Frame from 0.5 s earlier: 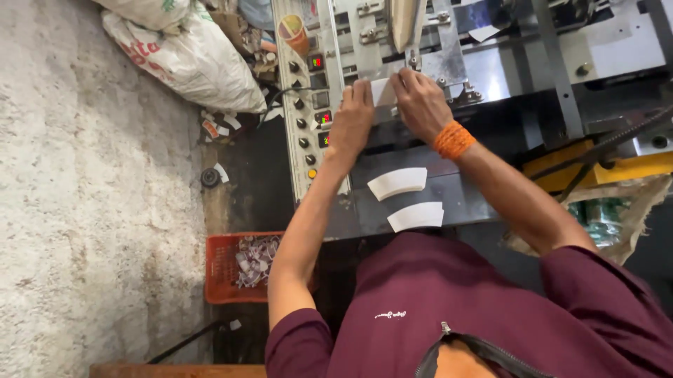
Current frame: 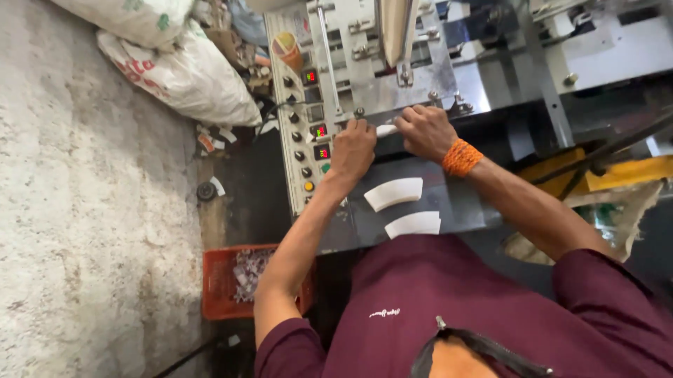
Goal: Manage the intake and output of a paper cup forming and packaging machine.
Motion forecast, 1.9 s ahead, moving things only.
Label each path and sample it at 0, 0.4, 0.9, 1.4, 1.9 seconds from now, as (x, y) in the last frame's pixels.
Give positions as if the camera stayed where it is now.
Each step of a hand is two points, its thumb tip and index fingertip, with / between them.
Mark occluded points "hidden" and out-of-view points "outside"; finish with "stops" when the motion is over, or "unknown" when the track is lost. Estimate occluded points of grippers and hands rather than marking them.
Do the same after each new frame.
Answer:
stack of curved white paper blanks: (385, 130) (399, 186) (398, 192) stops
stack of curved white paper blanks: (413, 224) (413, 224) (413, 228) (417, 230) (389, 115)
left hand: (369, 146)/(369, 135) (393, 189)/(389, 184) (401, 210)/(398, 196) (406, 239)/(404, 223) (368, 129)/(370, 105)
right hand: (408, 136)/(404, 130) (407, 180)/(409, 169) (421, 217)/(418, 207) (427, 238)/(420, 215) (406, 123)/(400, 101)

